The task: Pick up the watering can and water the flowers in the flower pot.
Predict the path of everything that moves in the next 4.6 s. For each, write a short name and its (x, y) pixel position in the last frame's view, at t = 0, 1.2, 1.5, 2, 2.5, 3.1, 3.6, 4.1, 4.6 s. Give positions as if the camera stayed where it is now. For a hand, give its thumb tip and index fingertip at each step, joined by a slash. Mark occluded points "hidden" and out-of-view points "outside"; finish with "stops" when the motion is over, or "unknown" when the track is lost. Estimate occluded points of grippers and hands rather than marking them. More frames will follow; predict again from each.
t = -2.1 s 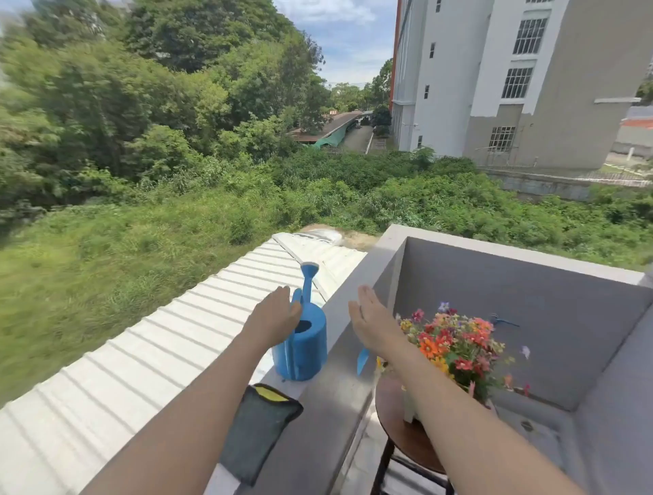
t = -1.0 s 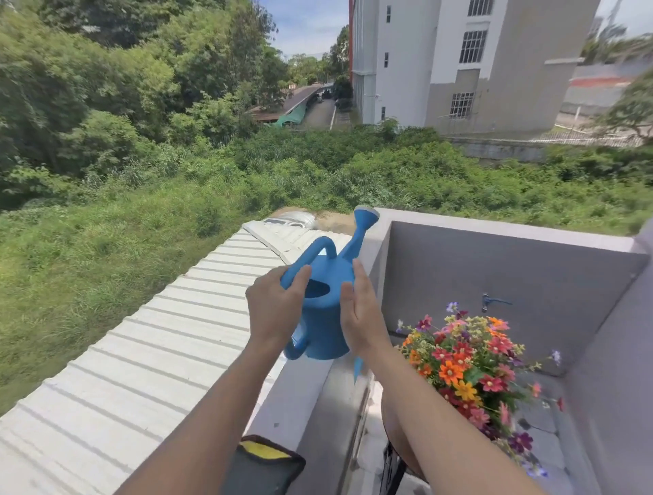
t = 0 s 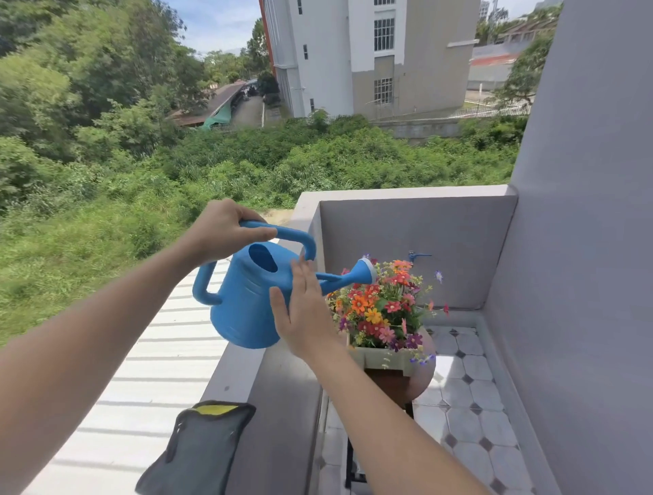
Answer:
blue watering can: (257, 294) (243, 281) (216, 290) (243, 287) (227, 284) (218, 258) (239, 253) (208, 283) (198, 281)
left hand: (276, 229)/(269, 232) (284, 218)/(277, 218) (269, 231)/(262, 230) (292, 223)/(283, 225) (288, 222)/(277, 224) (273, 197)/(263, 199) (289, 196)/(279, 199) (262, 231)/(250, 234) (252, 218)/(239, 222)
right hand: (274, 286)/(294, 257) (262, 280)/(285, 253) (245, 292)/(266, 263) (270, 281)/(290, 257) (263, 277)/(281, 254) (252, 251)/(267, 231) (269, 245)/(283, 230) (235, 280)/(255, 262) (233, 274)/(249, 256)

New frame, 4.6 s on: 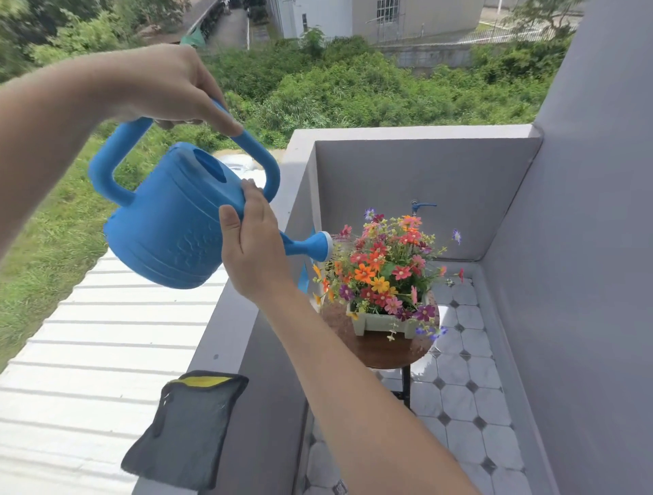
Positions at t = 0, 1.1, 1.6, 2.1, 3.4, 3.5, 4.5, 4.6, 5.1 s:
blue watering can: (175, 216) (227, 191) (226, 173) (225, 158) (219, 232) (238, 242) (229, 265) (235, 270) (243, 270)
left hand: (248, 131)/(229, 136) (312, 104)/(290, 111) unknown
right hand: (225, 209)/(245, 187) (281, 179)/(296, 162) unknown

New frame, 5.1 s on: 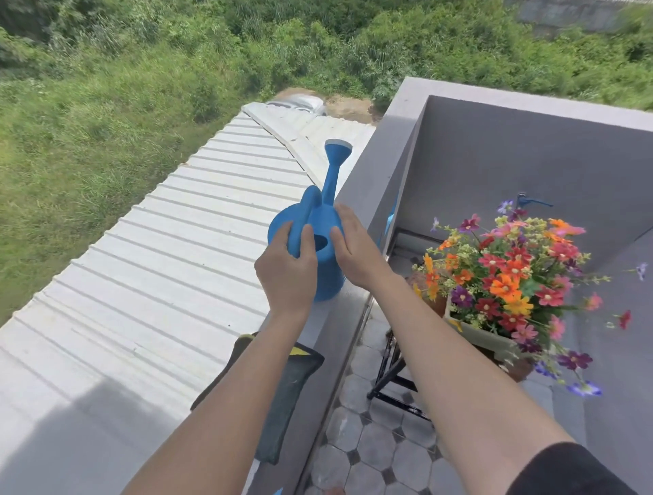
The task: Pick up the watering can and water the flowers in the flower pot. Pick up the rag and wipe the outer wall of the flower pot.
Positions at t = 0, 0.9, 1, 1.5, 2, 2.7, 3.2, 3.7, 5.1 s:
blue watering can: (314, 245) (326, 281) stops
dark grey and yellow rag: (284, 393) (258, 389) (257, 390) (354, 399) (446, 403) (448, 345) (466, 327) (454, 300) (495, 329)
pale green flower pot with colorful flowers: (505, 304) (505, 304) (505, 304) (505, 304) (505, 304) (460, 293) (475, 289) (474, 287) (476, 277)
left hand: (304, 225)/(304, 233) (265, 331)/(246, 329) (261, 331)/(246, 325) (371, 331)/(360, 335) (410, 354)/(417, 359) (414, 298)/(408, 295) (414, 277)/(420, 267) (438, 302)/(433, 278) (480, 343)/(487, 341)
right hand: (334, 228)/(339, 207) (289, 340)/(307, 322) (288, 341)/(302, 329) (411, 311)/(405, 315) (469, 376)/(468, 372) (489, 350)/(513, 309) (504, 301)/(526, 322) (507, 301)/(536, 324) (519, 294)/(540, 322)

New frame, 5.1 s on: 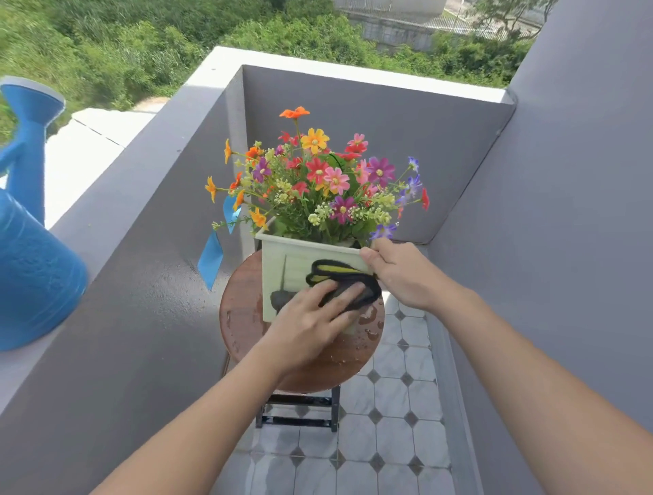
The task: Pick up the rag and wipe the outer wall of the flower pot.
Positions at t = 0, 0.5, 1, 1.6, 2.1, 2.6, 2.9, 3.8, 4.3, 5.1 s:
dark grey and yellow rag: (337, 287) (334, 317) (293, 317) (248, 283) (270, 283) (315, 283) (344, 294) (308, 248) (302, 254) (282, 266)
pale green flower pot with colorful flowers: (318, 237) (315, 237) (320, 237) (327, 238) (332, 246) (341, 238) (348, 240) (361, 240) (359, 243) (355, 244)
left hand: (340, 310)/(349, 306) (332, 342)/(331, 340) (287, 327)/(292, 329) (236, 258)/(244, 243) (285, 247)/(281, 245) (313, 231)/(294, 237) (325, 238)/(300, 239) (303, 239)/(302, 224) (302, 265)/(300, 230) (269, 259)/(277, 259)
right hand: (362, 246)/(384, 268) (361, 243)/(386, 268) (364, 245)/(391, 269) (373, 247)/(390, 271) (382, 254)/(375, 253) (355, 261)/(365, 244) (365, 255)/(361, 269) (389, 252)/(387, 275) (392, 256)/(395, 280) (388, 257)/(392, 281)

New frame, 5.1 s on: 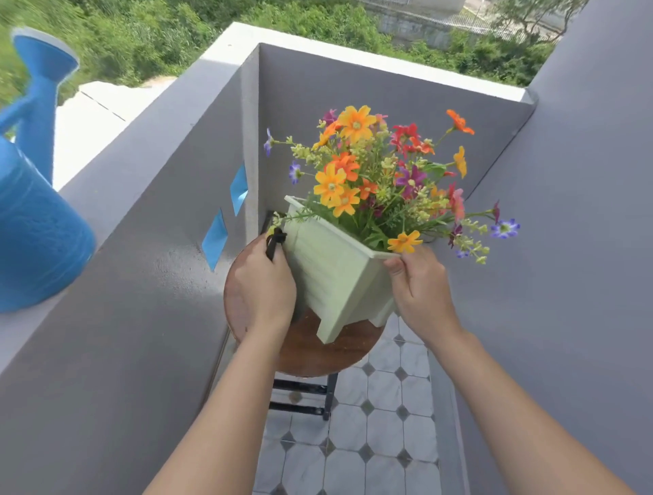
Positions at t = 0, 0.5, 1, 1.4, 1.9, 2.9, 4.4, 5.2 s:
dark grey and yellow rag: (280, 250) (340, 264) (346, 261) (349, 262) (290, 249) (314, 281) (334, 272) (329, 259)
pale green flower pot with colorful flowers: (359, 231) (356, 216) (359, 216) (367, 213) (375, 229) (359, 229) (380, 228) (393, 231)
left hand: (266, 241)/(275, 242) (344, 281)/(319, 243) (344, 292)/(324, 246) (336, 271)/(337, 220) (303, 203)/(302, 178) (311, 258)/(311, 236) (322, 238)/(316, 214) (321, 249)/(324, 220)
right hand: (395, 247)/(396, 274) (384, 236)/(388, 261) (388, 237)/(390, 265) (401, 235)/(402, 265) (418, 245)/(418, 272) (372, 296)/(378, 267) (405, 240)/(404, 255) (423, 245)/(419, 255)

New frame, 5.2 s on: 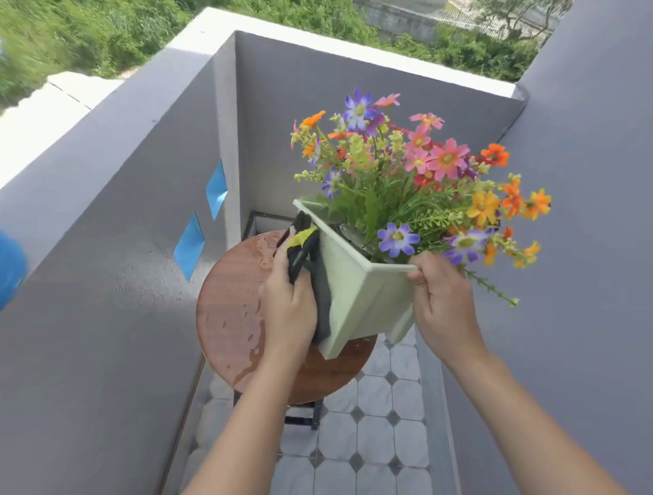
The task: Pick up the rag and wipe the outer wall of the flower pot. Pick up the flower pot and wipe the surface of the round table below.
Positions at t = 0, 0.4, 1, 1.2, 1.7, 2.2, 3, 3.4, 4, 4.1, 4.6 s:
dark grey and yellow rag: (310, 274) (278, 268) (272, 286) (274, 271) (269, 277) (272, 286) (312, 220) (309, 243) (274, 310) (270, 314) (269, 318)
pale green flower pot with colorful flowers: (380, 243) (376, 246) (371, 245) (367, 248) (350, 251) (340, 252) (420, 156) (418, 172) (426, 154) (425, 157) (429, 171)
left hand: (301, 263)/(305, 230) (271, 268)/(277, 262) (280, 245)/(285, 250) (270, 220)/(279, 230) (265, 199)/(263, 227) (265, 231)/(255, 248) (281, 101)/(313, 157) (282, 155)/(312, 182) (259, 369)/(277, 348) (265, 378)/(281, 351) (309, 343)/(312, 322)
right hand: (413, 259)/(408, 268) (417, 265)/(409, 279) (414, 266)/(403, 274) (412, 274)/(393, 279) (400, 286)/(387, 289) (401, 288)/(426, 252) (399, 250)/(406, 225) (423, 258)/(436, 226) (424, 225)/(462, 205) (421, 226)/(460, 207) (426, 232)/(464, 219)

